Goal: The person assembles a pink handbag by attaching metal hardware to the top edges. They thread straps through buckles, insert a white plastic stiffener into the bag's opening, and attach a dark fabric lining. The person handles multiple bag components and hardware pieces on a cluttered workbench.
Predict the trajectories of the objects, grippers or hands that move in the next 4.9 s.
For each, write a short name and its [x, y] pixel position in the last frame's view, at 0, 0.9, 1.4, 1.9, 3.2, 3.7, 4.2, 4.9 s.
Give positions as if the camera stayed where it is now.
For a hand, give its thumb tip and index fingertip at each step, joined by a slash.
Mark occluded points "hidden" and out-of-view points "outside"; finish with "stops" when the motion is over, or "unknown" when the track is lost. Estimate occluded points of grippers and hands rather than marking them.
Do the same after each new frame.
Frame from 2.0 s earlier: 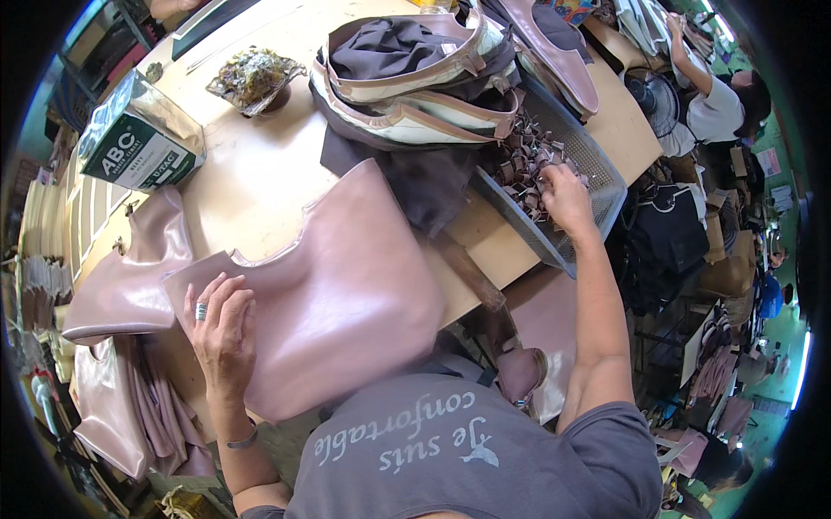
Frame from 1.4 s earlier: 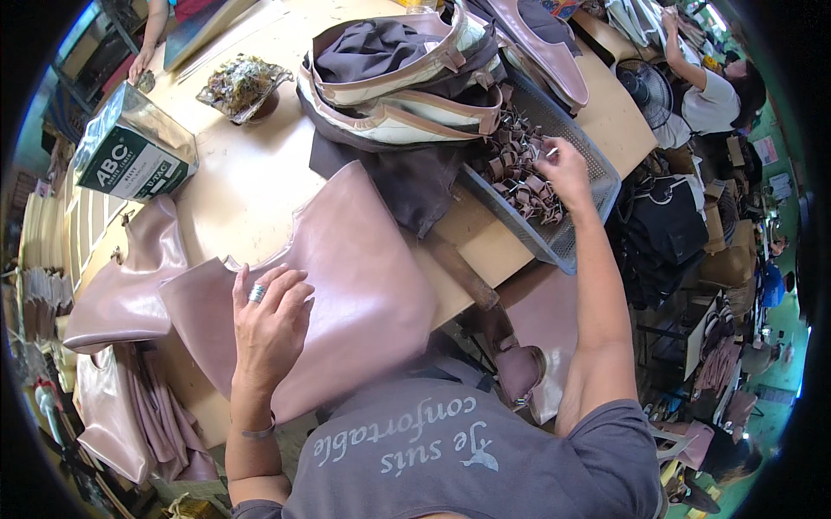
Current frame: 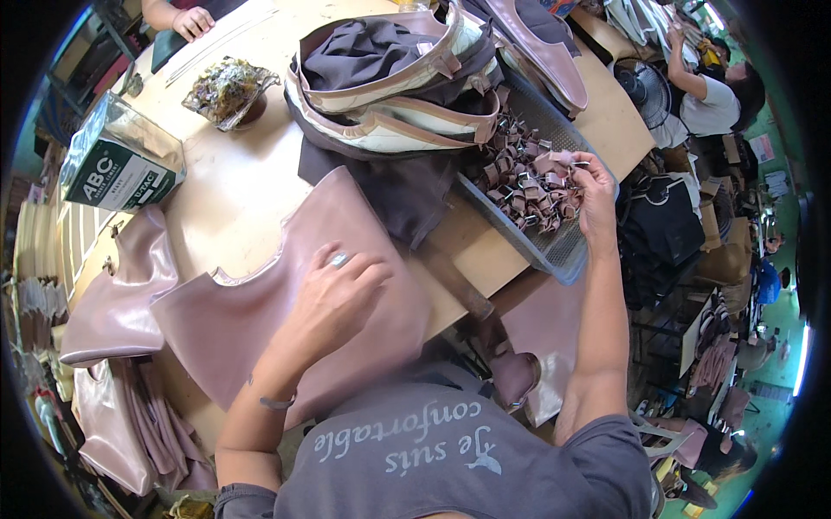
pink leather handbag shell: [296, 305] [296, 305] [296, 305] [296, 305] [296, 305] [296, 305] [311, 325] [318, 328]
metal buckle with pink tab: [556, 163] [449, 220] [244, 202] [236, 195] stops
metal buckle with pink tab: [569, 161] [472, 220] [317, 224] [294, 253] [283, 264] [254, 280] [197, 235] [206, 257]
left hand: [377, 290]/[389, 271] [446, 203]/[456, 198] [247, 206]/[237, 187] [288, 260]/[283, 245] [272, 294]/[262, 282] [249, 308]/[233, 292] [212, 313]/[202, 305] [215, 298]/[221, 283]
right hand: [568, 168]/[565, 157] [471, 222]/[462, 211] [326, 231]/[307, 200] [303, 265]/[277, 217] [276, 288]/[273, 268] [251, 292]/[250, 278] [197, 237]/[198, 234] [203, 264]/[213, 263]

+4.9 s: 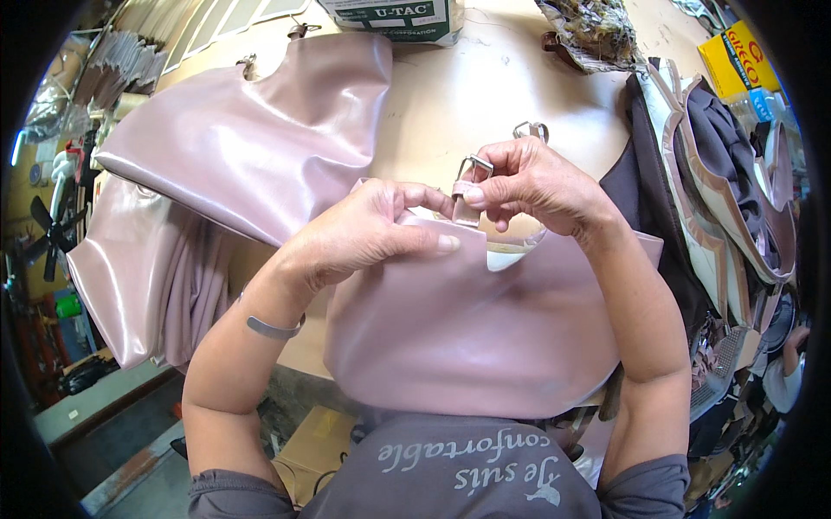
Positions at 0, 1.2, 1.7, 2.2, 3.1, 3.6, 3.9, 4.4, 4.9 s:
pink leather handbag shell: [474, 318] [476, 316] [476, 316] [476, 315] [481, 315] [477, 303] [483, 299] stops
metal buckle with pink tab: [470, 186] [466, 197] [465, 199] [464, 200] [447, 197] [413, 172] [421, 164] [446, 184] [446, 184]
metal buckle with pink tab: hidden hidden hidden hidden hidden hidden hidden [722, 342] [617, 329]
left hand: [445, 248]/[448, 222] [450, 248]/[448, 234] [449, 249]/[447, 235] [444, 248]/[445, 239] [416, 247]/[426, 239] [404, 211]/[401, 206] [416, 195]/[401, 182] [453, 220]/[464, 184] [601, 337]/[600, 317]

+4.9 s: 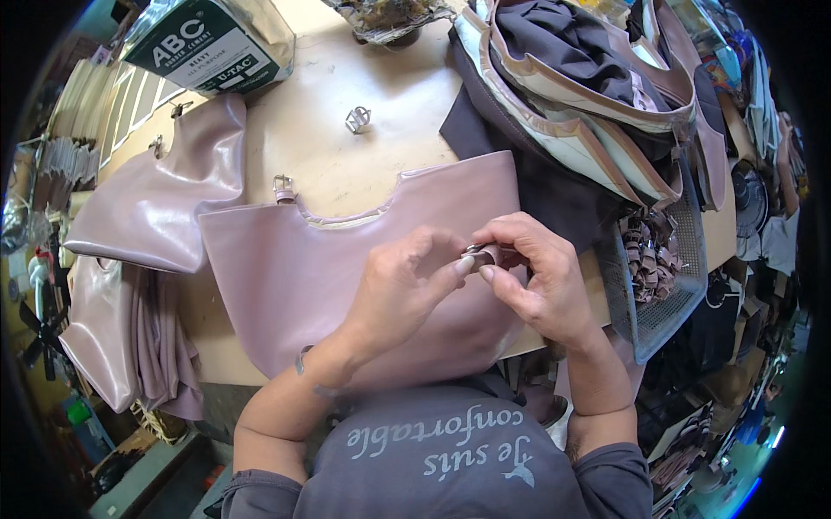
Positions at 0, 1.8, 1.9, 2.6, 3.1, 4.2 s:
pink leather handbag shell: [364, 272] [376, 287] [374, 287] [365, 284] [374, 283] [374, 282]
metal buckle with pink tab: [480, 254] [413, 130] [411, 132] [397, 159] [393, 155] [385, 162]
left hand: [464, 268]/[460, 250] [410, 246]/[411, 210] [405, 250]/[407, 213] [414, 245]/[403, 222] [410, 214]/[402, 206] [409, 218]/[402, 214]
right hand: [491, 271]/[486, 241] [420, 128]/[417, 128] [418, 132]/[417, 132] [397, 159]/[401, 169] [392, 155]/[403, 162] [388, 167]/[394, 175]

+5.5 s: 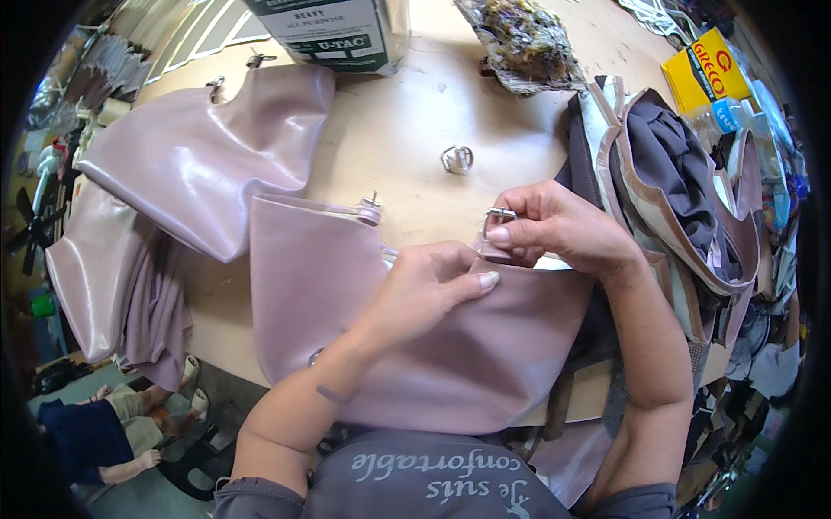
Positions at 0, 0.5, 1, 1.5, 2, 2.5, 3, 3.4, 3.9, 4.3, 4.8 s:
pink leather handbag shell: [415, 331] [375, 359] [365, 385] [327, 476] [288, 475] [335, 360] [359, 332] [409, 378] [400, 403] [380, 406] [414, 385]
metal buckle with pink tab: [370, 209] [370, 209] [398, 215] [269, 276] [366, 474] [397, 449] [420, 429] [434, 416] stops
metal buckle with pink tab: [496, 232] [510, 236] [543, 244] [609, 305] [531, 360] stops
wooden-handled hammer: [558, 402] [558, 402] [558, 402] [558, 402] [558, 402] [558, 402] [544, 408] [538, 418] [548, 388] [478, 444] [552, 420]
left hand: [490, 278]/[486, 282] [436, 245]/[432, 221] [375, 250]/[373, 229] [241, 334]/[256, 307] [326, 488]/[330, 472] [396, 407]/[399, 380] [371, 363]/[376, 347] [354, 350]/[414, 321] [351, 390]/[400, 364] [362, 398]/[407, 376] [322, 392]/[362, 364]
right hand: [491, 246]/[490, 242] [510, 279]/[492, 249] [537, 294]/[525, 252] [592, 360]/[583, 304] [560, 376]/[556, 379] [550, 357]/[574, 337] [532, 395]/[562, 365] [527, 397]/[545, 356] [535, 377]/[546, 355] [476, 437]/[472, 435] [547, 405]/[569, 373]

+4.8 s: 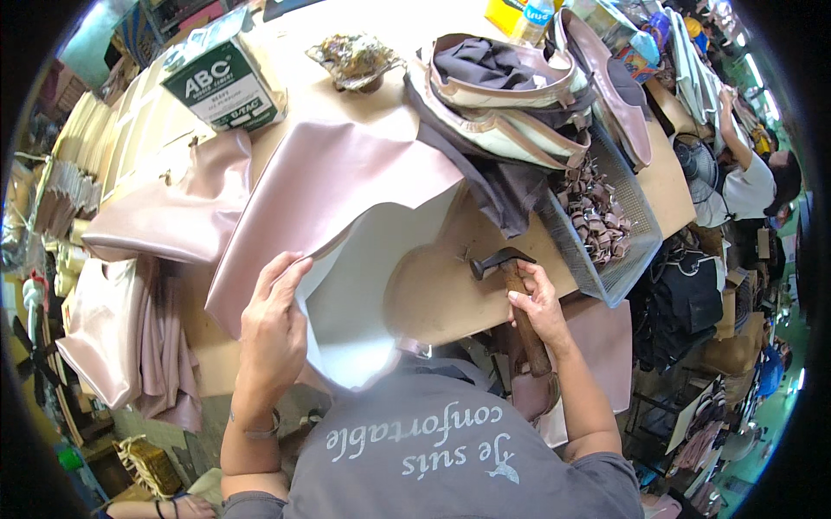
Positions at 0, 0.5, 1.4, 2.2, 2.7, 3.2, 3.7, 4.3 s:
pink leather handbag shell: [331, 240] [340, 225] [325, 217] [296, 233] stops
wooden-handled hammer: [519, 301] [526, 283] stops
dark fabric lining with pink trim: [493, 73] [493, 73] [502, 73] [453, 146] [380, 170] [362, 196] [353, 212] [317, 184]
left hand: [289, 305]/[305, 262] [303, 294]/[320, 264] [275, 288]/[286, 258] [434, 177]/[392, 128] [394, 232]/[419, 143] [325, 243]/[374, 179] [286, 268]/[334, 205] [297, 190]/[305, 212]
right hand: [510, 294]/[516, 263] [562, 155]/[565, 118] [567, 123]/[577, 106] [497, 300]/[518, 258] [419, 155]/[416, 130] [399, 187]/[387, 153] [390, 173]/[390, 152] [373, 250]/[357, 243]

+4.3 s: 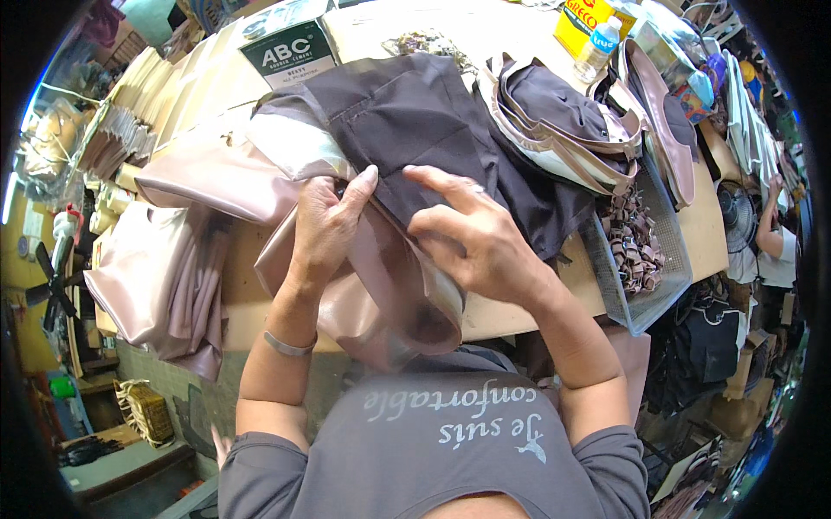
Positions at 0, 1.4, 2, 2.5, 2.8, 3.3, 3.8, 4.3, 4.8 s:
pink leather handbag shell: [338, 272] [338, 272] [338, 272] [366, 224] [364, 221] [362, 236] [345, 247] [360, 216] [363, 220]
dark fabric lining with pink trim: [383, 169] [371, 147] [429, 121] [582, 170] [571, 191] [586, 190] [490, 162] [387, 223] [390, 228]
left hand: [372, 169]/[375, 190] [382, 149]/[397, 162] [476, 145]/[471, 115] [442, 276]/[447, 264] [426, 253]/[436, 240] [382, 176]/[398, 168] [396, 180]/[431, 119] [334, 139]/[416, 56] [335, 152]/[430, 68]
right hand: [434, 235]/[422, 224] [443, 226]/[430, 210] [549, 106]/[485, 81] [705, 169]/[678, 125] [649, 204]/[648, 171] [660, 224]/[683, 186] [508, 210]/[525, 178] [377, 293]/[361, 284] [419, 217]/[399, 213]

